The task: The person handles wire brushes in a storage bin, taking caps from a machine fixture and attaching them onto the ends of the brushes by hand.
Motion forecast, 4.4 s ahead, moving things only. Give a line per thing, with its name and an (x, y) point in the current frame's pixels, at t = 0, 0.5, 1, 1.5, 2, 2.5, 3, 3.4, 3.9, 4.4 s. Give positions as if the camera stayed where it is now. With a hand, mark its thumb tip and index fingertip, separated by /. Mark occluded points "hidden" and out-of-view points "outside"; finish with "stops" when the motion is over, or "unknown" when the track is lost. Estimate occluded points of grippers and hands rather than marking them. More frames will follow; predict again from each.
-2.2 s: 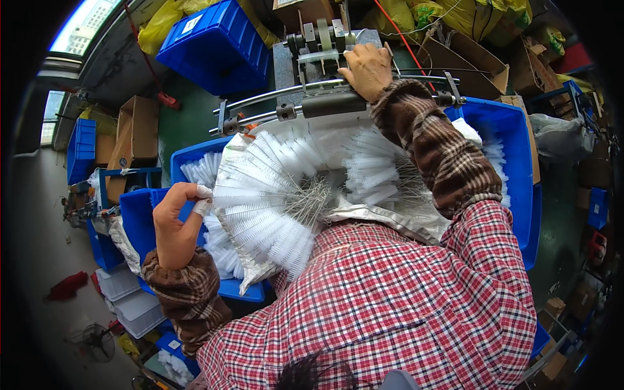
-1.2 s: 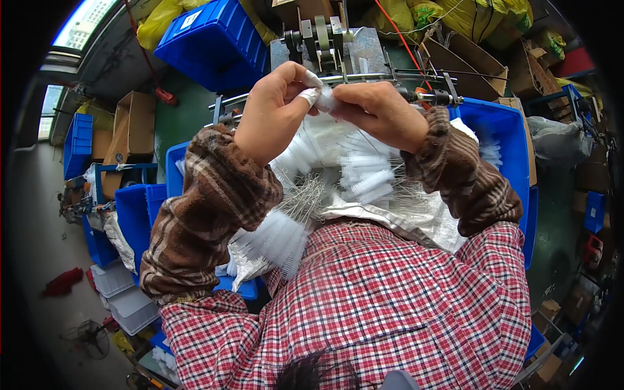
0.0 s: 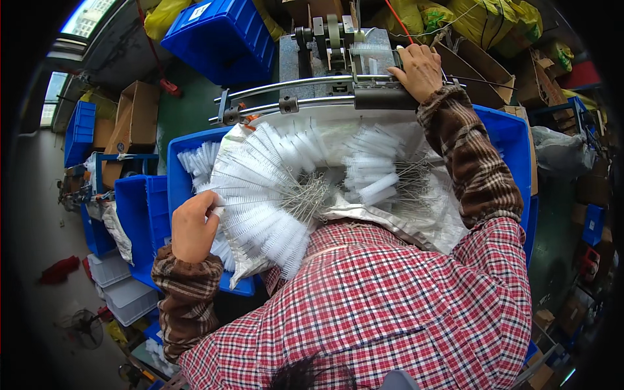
sliding machine carriage with dark handle: (384, 98) (329, 101) (382, 99) (382, 99) (382, 99) (384, 99) (328, 101) (380, 98) stops
white wire-stem brush: (372, 49) (322, 52) (376, 52) (380, 189) (380, 189) (380, 189) (380, 189) (380, 189) hidden hidden
white wire-stem brush: (250, 203) (222, 200) (265, 159) (342, 84) (366, 36) (372, 51) (323, 52) (368, 51) hidden hidden
white wire-stem brush: hidden hidden hidden hidden hidden (260, 175) (204, 169) (257, 156) (334, 106) (366, 35)
left hand: (215, 213)/(214, 203) (180, 213)/(181, 206) (219, 162)/(224, 148) (284, 128)/(290, 103) (230, 176)/(233, 160) (229, 174)/(231, 165) (165, 176)/(166, 168) (214, 154)/(217, 147) (309, 111)/(317, 102) (232, 178)/(232, 159)
right hand: (392, 67)/(397, 49) (343, 67)/(352, 59) (407, 57)/(405, 53) (346, 89)/(343, 83) (364, 53)/(356, 50) (386, 65)/(390, 47) (343, 68)/(351, 56) (391, 59)/(394, 52) (354, 112)/(343, 95) (365, 52)/(358, 49)

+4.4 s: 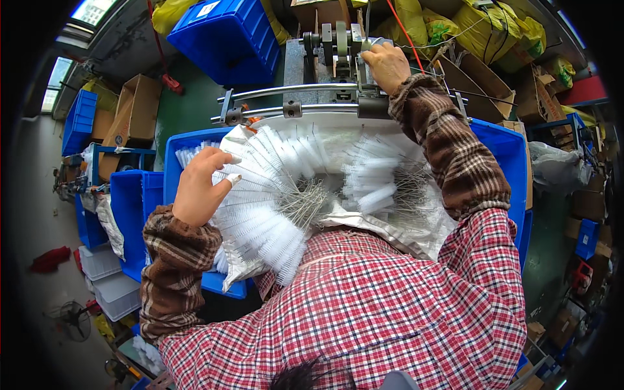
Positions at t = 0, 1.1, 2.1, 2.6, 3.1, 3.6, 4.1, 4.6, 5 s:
sliding machine carriage with dark handle: (382, 108) (346, 107) (370, 107) (383, 108) (383, 108) (387, 108) (337, 107) (386, 108) (386, 108)
white wire-stem brush: (372, 44) (339, 58) hidden hidden hidden hidden hidden hidden hidden
white wire-stem brush: hidden (248, 152) (335, 106) (372, 45) (371, 47) (377, 59) (330, 59) (383, 63) hidden
white wire-stem brush: hidden hidden hidden hidden (248, 187) (246, 185) (250, 167) (303, 137) (331, 107)
left hand: (232, 178)/(233, 159) (202, 153)/(214, 138) (313, 112)/(321, 95) (231, 177)/(232, 161) (217, 187)/(216, 171) (210, 182)/(210, 174) (210, 166)/(213, 160) (263, 130)/(269, 120) (314, 107)/(316, 83)
right hand: (370, 61)/(364, 58) (357, 76)/(366, 66) (351, 113)/(342, 98) (372, 62)/(364, 58) (372, 61)/(362, 56) (396, 78)/(403, 59) (351, 76)/(359, 64) (417, 72)/(414, 67) (345, 117)/(337, 103)

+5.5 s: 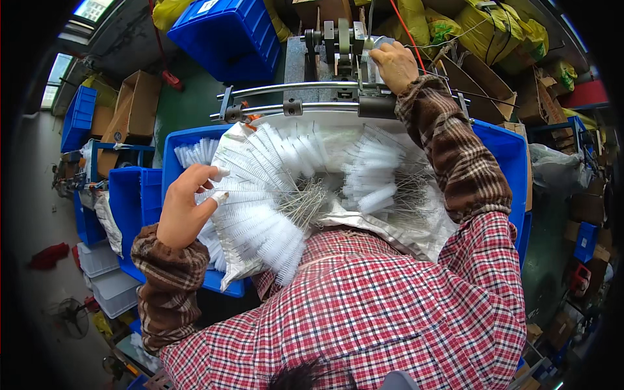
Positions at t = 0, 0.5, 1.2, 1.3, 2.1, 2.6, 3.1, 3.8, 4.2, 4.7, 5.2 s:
sliding machine carriage with dark handle: (384, 107) (388, 108) (341, 107) (361, 106) (375, 106) (384, 106) (384, 106) (363, 106) (362, 105) (388, 107) (388, 107)
white wire-stem brush: (377, 45) (377, 59) (334, 57) (352, 57) hidden hidden hidden hidden hidden hidden hidden
white wire-stem brush: hidden (237, 191) (199, 177) (177, 178) (331, 100) (376, 48) (372, 49) (354, 56) (352, 55) (395, 107) hidden
white wire-stem brush: hidden hidden hidden hidden hidden hidden (247, 193) (235, 156) (278, 141) (327, 137) (380, 46)
left hand: (220, 197)/(223, 173) (198, 203)/(197, 182) (163, 182)/(164, 177) (142, 184)/(143, 179) (299, 124)/(302, 98) (221, 210)/(222, 190) (211, 200)/(215, 190) (192, 165)/(196, 154) (237, 142)/(243, 130) (294, 126)/(303, 117) (262, 209)/(269, 181)
right hand: (378, 60)/(370, 56) (394, 72)/(392, 55) (357, 75)/(365, 65) (373, 75)/(381, 66) (349, 106)/(342, 96) (380, 64)/(371, 57) (378, 61)/(368, 54) (371, 75)/(381, 65) (374, 75)/(381, 64) (425, 100)/(419, 92) (378, 63)/(372, 59)

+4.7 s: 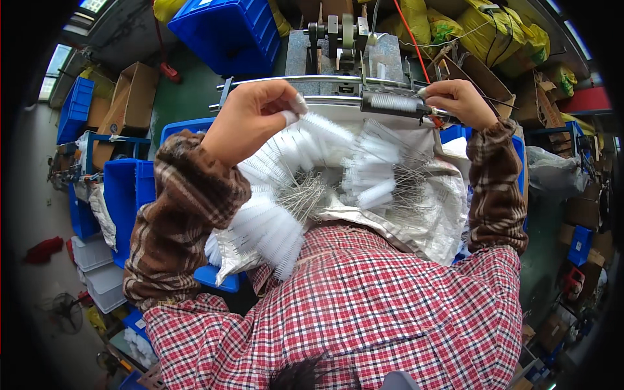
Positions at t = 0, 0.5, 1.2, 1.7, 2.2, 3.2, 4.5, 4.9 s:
white wire-stem brush: (327, 130) (380, 42) (375, 41) (376, 41) (380, 54) (388, 63) hidden hidden
white wire-stem brush: hidden hidden hidden (249, 197) (221, 177) (312, 131) (375, 41) (379, 54)
left hand: (293, 118)/(302, 109) (259, 201)/(267, 173) (220, 234)/(230, 208) (213, 217)/(217, 205) (181, 185)/(183, 175) (276, 117)/(285, 107) (221, 227)/(229, 205) (200, 211)/(204, 201)
right hand: (424, 97)/(419, 89) (378, 59)/(372, 55) (375, 55)/(365, 50) (374, 55)/(364, 48) (394, 75)/(403, 59) (423, 73)/(419, 68) (373, 54)/(366, 48) (396, 72)/(402, 53)

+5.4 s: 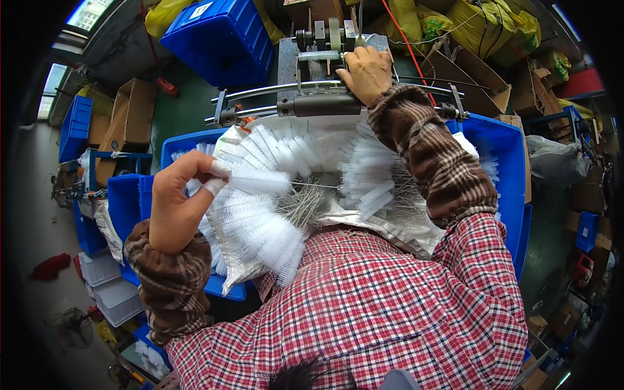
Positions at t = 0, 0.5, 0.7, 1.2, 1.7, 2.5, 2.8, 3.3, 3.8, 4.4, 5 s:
sliding machine carriage with dark handle: (328, 104) (382, 105) (382, 105) (382, 105) (382, 105) (335, 105) (382, 104) stops
white wire-stem brush: (320, 56) (372, 57) (390, 85) hidden hidden hidden hidden hidden hidden hidden hidden
white wire-stem brush: (258, 181) (299, 150) (312, 146) (371, 43) (367, 48) (325, 56) (373, 55) (363, 207) hidden hidden hidden
white wire-stem brush: hidden hidden hidden hidden hidden (260, 225) (248, 206) (339, 139) (343, 263) (368, 147) (375, 158)
left hand: (213, 184)/(217, 174) (257, 148)/(259, 141) (275, 137)/(279, 131) (268, 233)/(283, 207) (244, 247)/(250, 229) (233, 250)/(231, 244) (206, 222)/(200, 216) (304, 145)/(297, 143) (237, 217)/(237, 199) (291, 251)/(301, 212) (260, 245)/(272, 228)
right hand: (342, 73)/(352, 62) (399, 62)/(399, 55) (417, 89)/(413, 82) (369, 61)/(361, 57) (372, 59)/(363, 53) (350, 73)/(357, 62) (397, 62)/(397, 57) (363, 148)/(353, 130) (353, 258)/(340, 252) (375, 153)/(368, 146) (382, 163)/(376, 156)

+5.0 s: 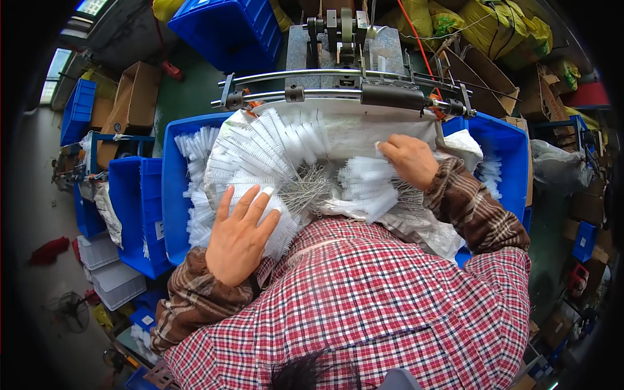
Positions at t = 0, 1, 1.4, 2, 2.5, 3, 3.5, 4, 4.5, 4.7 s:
sliding machine carriage with dark handle: (392, 97) (392, 97) (390, 96) (336, 94) (383, 96) (383, 96) (383, 96) (383, 96) (374, 95) (338, 93)
white wire-stem brush: (380, 149) (375, 34) (379, 48) (331, 45) (380, 49) hidden hidden hidden hidden hidden
white wire-stem brush: hidden hidden hidden (256, 204) (293, 149) (329, 99) (375, 35) (372, 37) (365, 46) (332, 45)
left hand: (261, 232)/(274, 215) (234, 226)/(227, 207) (238, 230)/(236, 219) (224, 216)/(222, 208) (255, 146)/(257, 136) (317, 98)/(321, 86) (236, 173)/(238, 155) (232, 200)/(231, 183) (225, 207)/(225, 191) (226, 205)/(227, 194)
right hand: (388, 154)/(381, 147) (374, 48)/(366, 45) (393, 62)/(392, 44) (353, 63)/(361, 54) (412, 57)/(411, 52) (343, 110)/(337, 93) (368, 48)/(365, 43) (371, 47)/(362, 42) (381, 66)/(390, 54) (354, 62)/(362, 52)

